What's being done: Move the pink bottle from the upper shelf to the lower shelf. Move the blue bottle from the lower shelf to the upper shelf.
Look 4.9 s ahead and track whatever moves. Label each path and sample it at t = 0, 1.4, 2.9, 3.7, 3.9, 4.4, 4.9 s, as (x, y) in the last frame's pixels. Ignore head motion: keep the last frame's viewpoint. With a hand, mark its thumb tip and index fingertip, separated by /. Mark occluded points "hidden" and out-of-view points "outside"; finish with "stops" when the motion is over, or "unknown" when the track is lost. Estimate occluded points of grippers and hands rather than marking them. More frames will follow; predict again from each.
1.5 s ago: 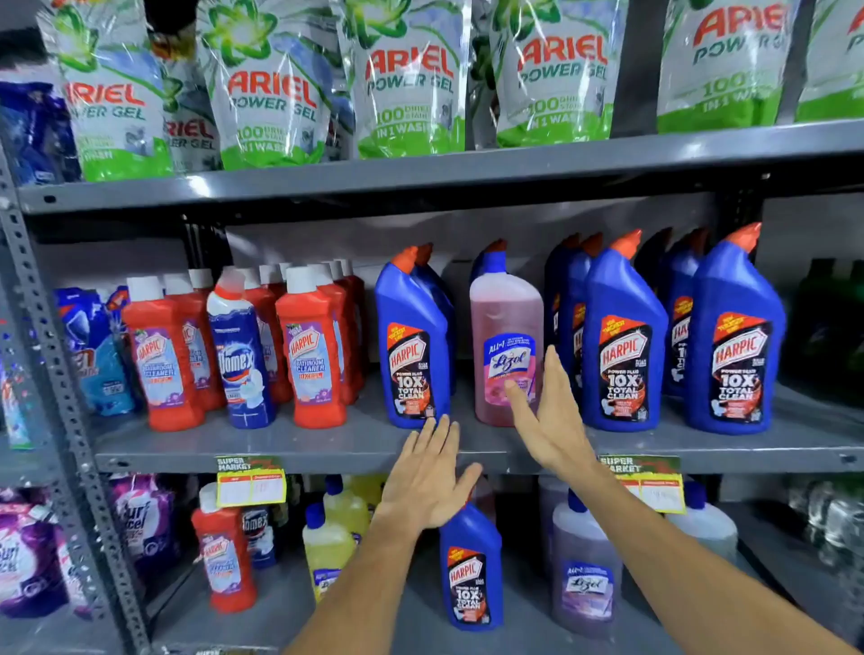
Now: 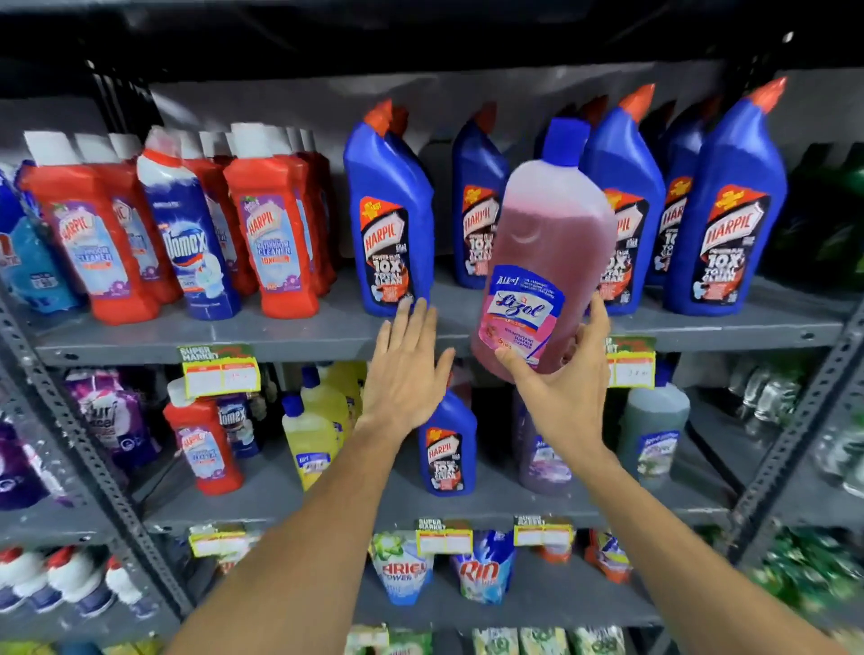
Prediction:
pink Lizol bottle: (543, 263) (503, 439) (489, 429) stops
blue Harpic bottle: (447, 440) (447, 440) (444, 433) (455, 436) (460, 406) (498, 209) (496, 226)
left hand: (448, 347)/(429, 307) (415, 517)/(401, 486) (415, 515)/(400, 485) (403, 496)/(388, 465) (405, 450)/(384, 412) (417, 343)/(394, 304) (417, 339)/(398, 316)
right hand: (501, 350)/(581, 291) (491, 506)/(526, 473) (444, 457)/(465, 409) (453, 477)/(481, 421) (453, 451)/(488, 395) (483, 239)/(546, 152) (478, 296)/(529, 229)

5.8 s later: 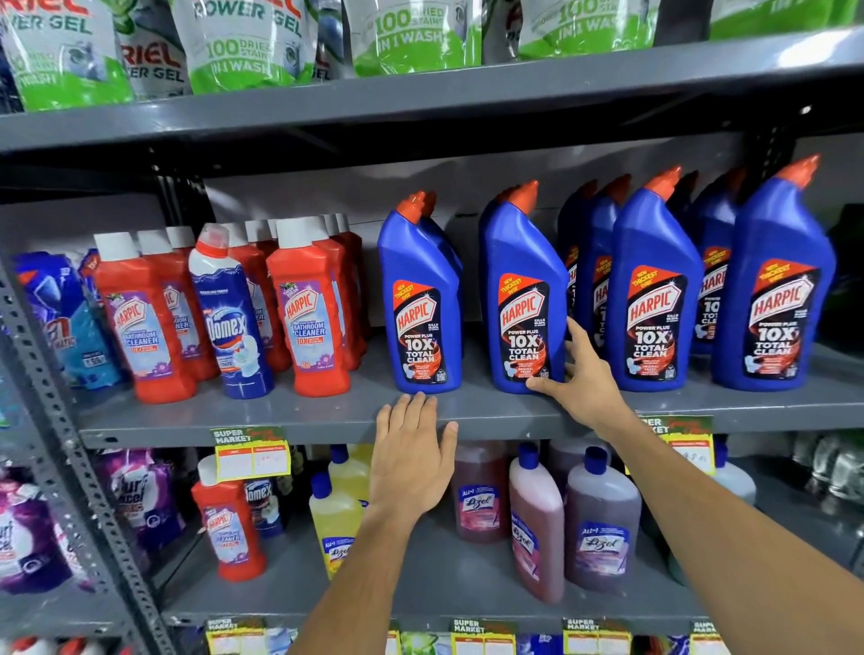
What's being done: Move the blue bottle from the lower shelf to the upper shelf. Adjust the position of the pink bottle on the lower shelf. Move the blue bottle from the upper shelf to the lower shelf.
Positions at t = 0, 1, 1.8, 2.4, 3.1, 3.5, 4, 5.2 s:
pink Lizol bottle: (537, 527) (537, 527) (536, 508) (498, 513) (492, 510) (492, 508) (484, 537) (484, 537)
blue Harpic bottle: (524, 294) (549, 364) stops
left hand: (451, 422)/(429, 396) (453, 484)/(429, 435) (439, 613)/(419, 579) (439, 612)/(419, 574) (439, 614)/(420, 574) (438, 613)/(418, 575) (408, 576)/(373, 537) (162, 430)/(156, 399)
right hand: (525, 385)/(559, 319) (559, 427)/(583, 413) (520, 567)/(557, 544) (488, 586)/(512, 537) (486, 576)/(506, 538) (486, 580)/(508, 541) (471, 566)/(482, 525) (228, 362)/(267, 309)

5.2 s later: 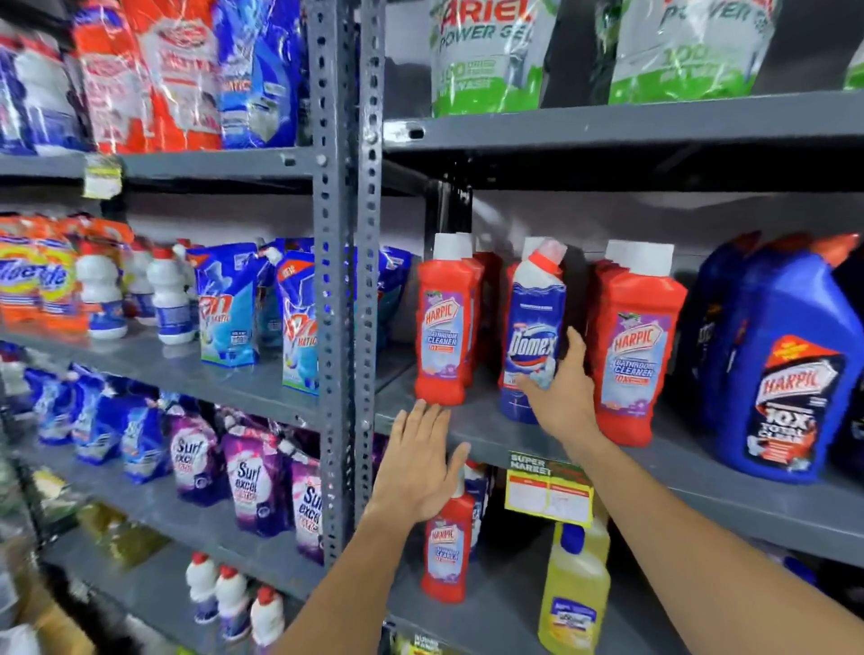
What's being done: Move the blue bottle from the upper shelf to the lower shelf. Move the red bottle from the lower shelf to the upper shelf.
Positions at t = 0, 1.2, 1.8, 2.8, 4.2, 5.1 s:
dark blue Domex bottle: (533, 335) (491, 571) (507, 535) stops
red Harpic bottle: (447, 543) (447, 543) (447, 543) (450, 528) (534, 342) (528, 337)
left hand: (462, 439)/(443, 402) (424, 615)/(407, 575) (425, 621)/(405, 581) (421, 625)/(406, 582) (459, 435)/(433, 395) (458, 434)/(436, 403)
right hand: (522, 382)/(567, 334) (483, 624)/(500, 569) (502, 582)/(523, 547) (435, 571)/(459, 543) (523, 389)/(559, 330) (511, 417)/(556, 343)

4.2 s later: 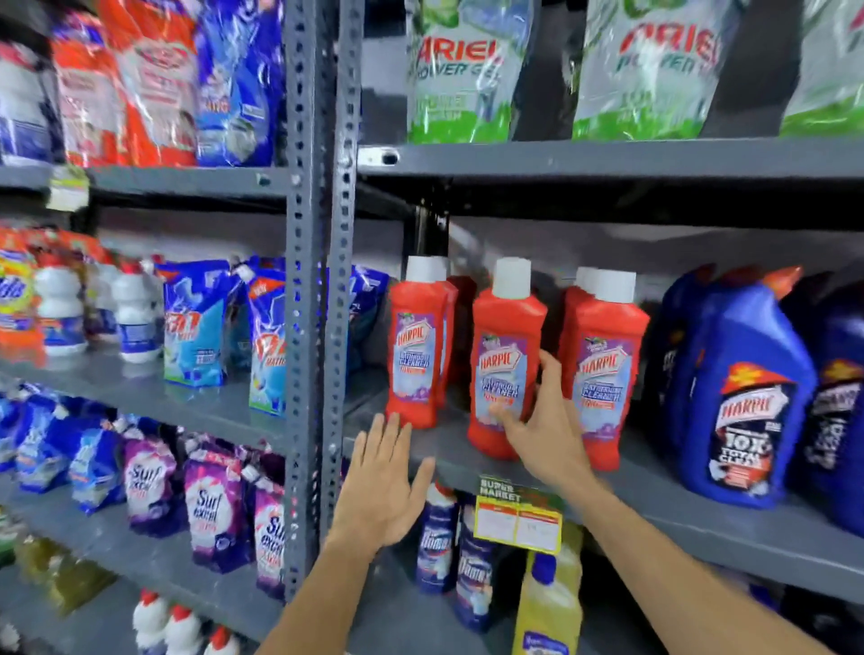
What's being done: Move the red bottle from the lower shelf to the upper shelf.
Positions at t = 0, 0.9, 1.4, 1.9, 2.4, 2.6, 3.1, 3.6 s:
dark blue Domex bottle: (475, 574) (475, 574) (475, 574) (475, 574) (475, 574) (475, 574) (480, 554) (426, 560)
left hand: (428, 459)/(404, 417) (428, 457)/(407, 426) (427, 459)/(408, 427) (422, 474)/(398, 423) (394, 625)/(374, 568) (389, 652)/(373, 602) outside/(368, 625) outside/(369, 620)
right hand: (493, 411)/(529, 353) (483, 440)/(527, 365) (483, 438)/(526, 367) (480, 439)/(537, 377) (406, 629)/(443, 554) (433, 646)/(482, 583) (463, 602)/(492, 584) (415, 617)/(436, 589)

